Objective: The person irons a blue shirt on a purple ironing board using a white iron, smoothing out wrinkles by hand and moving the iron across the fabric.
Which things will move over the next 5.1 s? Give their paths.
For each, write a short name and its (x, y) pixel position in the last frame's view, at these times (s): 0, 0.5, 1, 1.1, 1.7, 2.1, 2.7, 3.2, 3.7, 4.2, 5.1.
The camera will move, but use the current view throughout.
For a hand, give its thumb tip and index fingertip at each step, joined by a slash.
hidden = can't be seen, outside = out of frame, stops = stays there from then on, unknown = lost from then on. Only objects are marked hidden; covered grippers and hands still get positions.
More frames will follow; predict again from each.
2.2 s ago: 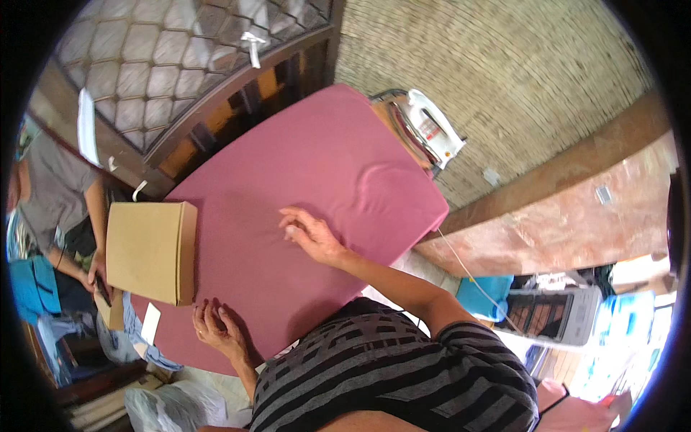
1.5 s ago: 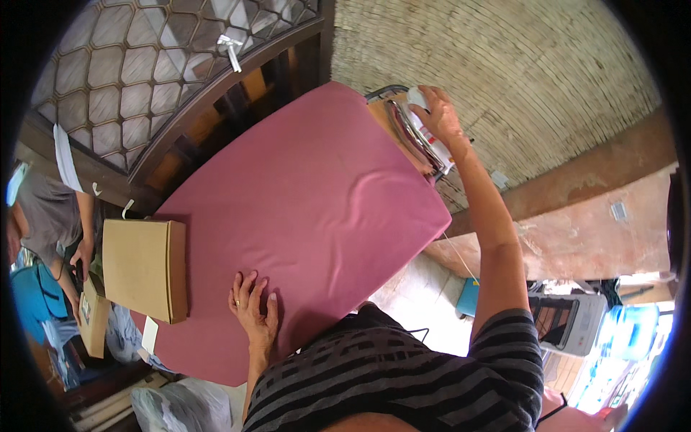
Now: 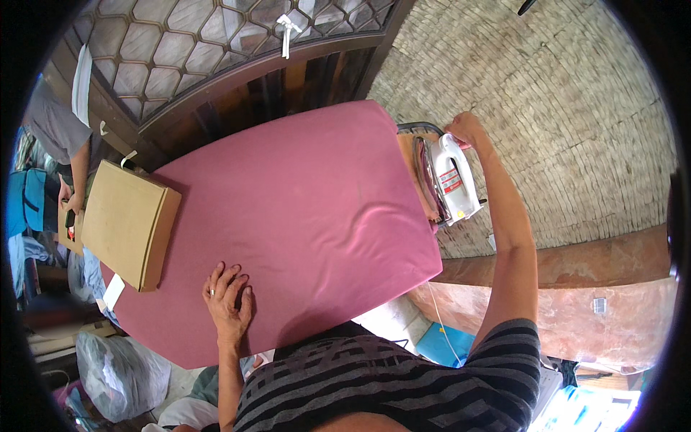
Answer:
plain brown cardboard box: (130, 225) (130, 225) (130, 225) (130, 225) (123, 225) (119, 238) (110, 256) (84, 264) (65, 258) (55, 261) (35, 224)
left hand: (245, 290)/(244, 279) (248, 291)/(247, 282) (208, 290)/(196, 284) (169, 288)/(150, 285) (142, 257)/(127, 256) (127, 269)/(121, 260) (123, 278)/(124, 267) (94, 299)/(96, 285) (83, 289)/(86, 278) (72, 281)/(76, 271) (30, 226)/(40, 216)
right hand: (447, 128)/(451, 132) (452, 126)/(461, 130) (279, 154)/(278, 140) (228, 159)/(234, 145) (165, 193)/(174, 177) (163, 219)/(172, 204) (148, 233)/(145, 209) (148, 186)/(133, 203) stops

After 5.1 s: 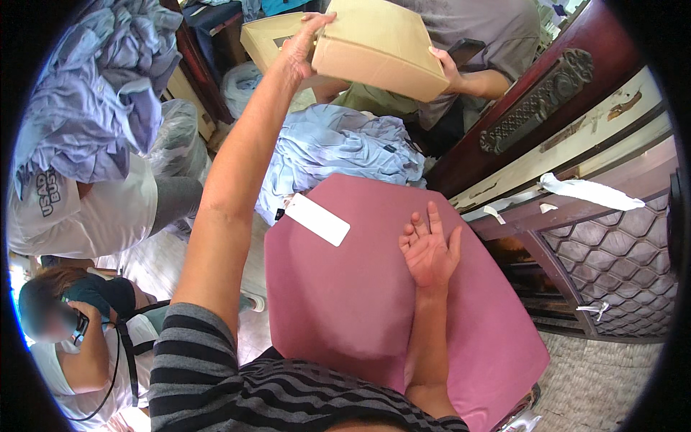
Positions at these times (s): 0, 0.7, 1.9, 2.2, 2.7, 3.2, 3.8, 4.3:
plain brown cardboard box: (378, 45) (357, 38) stops
left hand: (331, 15)/(340, 29) (333, 161)/(338, 146) (220, 325)/(210, 320) (253, 342)/(246, 335) (371, 214)/(367, 176) (403, 139)/(398, 109) (317, 173)/(316, 163) (352, 172)/(348, 140)
right hand: (461, 225)/(430, 202) (458, 222)/(426, 200) (474, 191)/(448, 175) (478, 217)/(451, 201) (450, 214)/(430, 197) (452, 217)/(432, 198) (444, 216)/(428, 196) (381, 148)/(374, 133)

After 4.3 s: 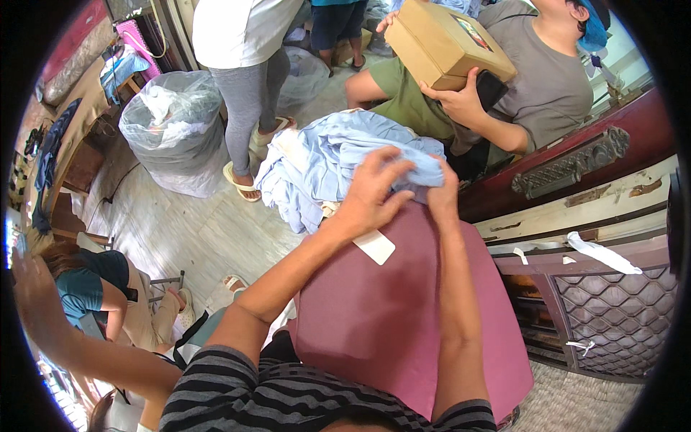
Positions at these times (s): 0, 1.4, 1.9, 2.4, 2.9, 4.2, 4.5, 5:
light blue shirt: (383, 151) (421, 323) (430, 322) (481, 357) (468, 346) (539, 304) (465, 354) (415, 328)
left hand: (404, 194)/(409, 163) (410, 325)/(422, 305) (382, 371)/(391, 359) (412, 201)/(429, 177) (628, 342)/(619, 323) unknown
right hand: (427, 172)/(423, 155) (470, 376)/(490, 366) (484, 392)/(497, 384) (576, 420)/(583, 409) (570, 406)/(596, 378) unknown

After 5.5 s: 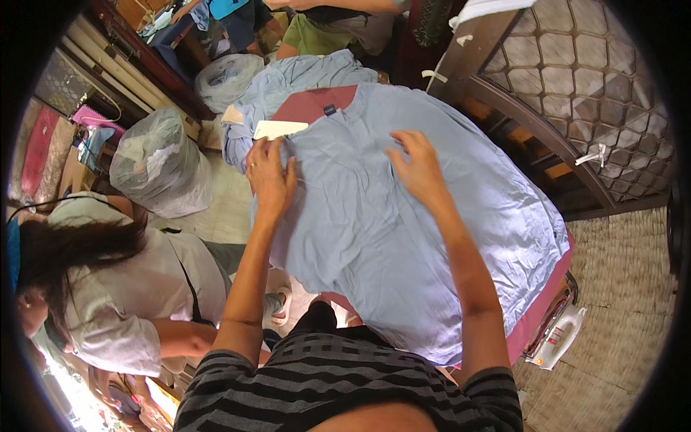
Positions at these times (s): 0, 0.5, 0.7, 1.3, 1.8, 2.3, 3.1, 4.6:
light blue shirt: (405, 216) (387, 209) (404, 212) (422, 235) (431, 233) (455, 239) (471, 245) (434, 235)
left hand: (295, 162)/(282, 141) (283, 150)/(276, 140) (301, 145)/(297, 128) (360, 150)/(361, 127) (514, 231)/(517, 227) (569, 216)/(571, 211) (586, 208)/(586, 204) (499, 303)/(514, 294)
right hand: (390, 151)/(393, 136) (370, 96)/(364, 82) (367, 97)/(367, 77) (491, 327)/(503, 326) (498, 319)/(508, 320) (491, 322)/(511, 317) (486, 327)/(509, 322) (514, 307)/(519, 309)

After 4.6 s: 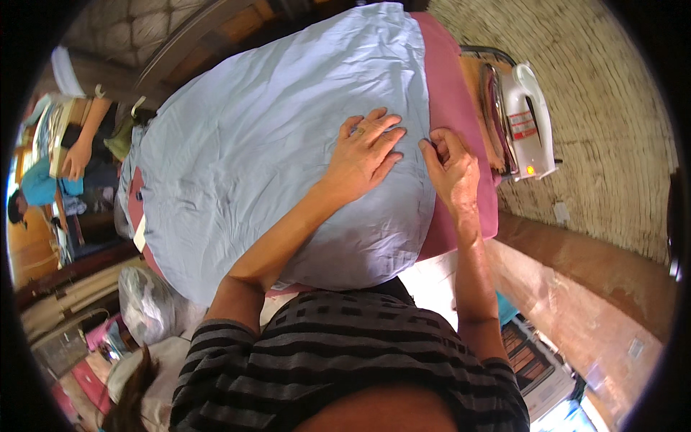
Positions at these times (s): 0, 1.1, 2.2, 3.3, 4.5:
white paper tag: (140, 233) (140, 233) (147, 222) (113, 219) (130, 197)
left hand: (398, 159)/(402, 135) (343, 178)/(320, 146) (156, 220)/(143, 210) (113, 217)/(104, 217) (154, 163)/(146, 167)
right hand: (426, 145)/(436, 140) (443, 135)/(445, 128) (458, 149)/(459, 133) stops

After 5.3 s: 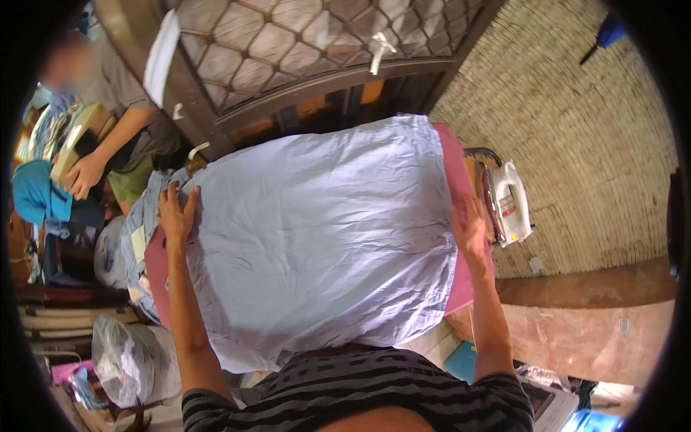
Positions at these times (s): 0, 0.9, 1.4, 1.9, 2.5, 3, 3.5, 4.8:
light blue shirt: (318, 238) (318, 238) (318, 238) (318, 238) (307, 246) (308, 250) (348, 228) (348, 228)
left hand: (194, 190)/(179, 186) (398, 255)/(403, 237) (414, 252)/(423, 230) (340, 270)/(312, 241) (207, 276)/(197, 265) (186, 228)/(180, 230) (164, 206)/(152, 202) (393, 220)/(399, 189)
right hand: (454, 208)/(461, 193) (440, 266)/(453, 247) (437, 237)/(436, 222) (446, 230)/(443, 212) (450, 219)/(448, 210) (443, 209)/(450, 203) (439, 165)/(443, 163) (414, 283)/(427, 270)

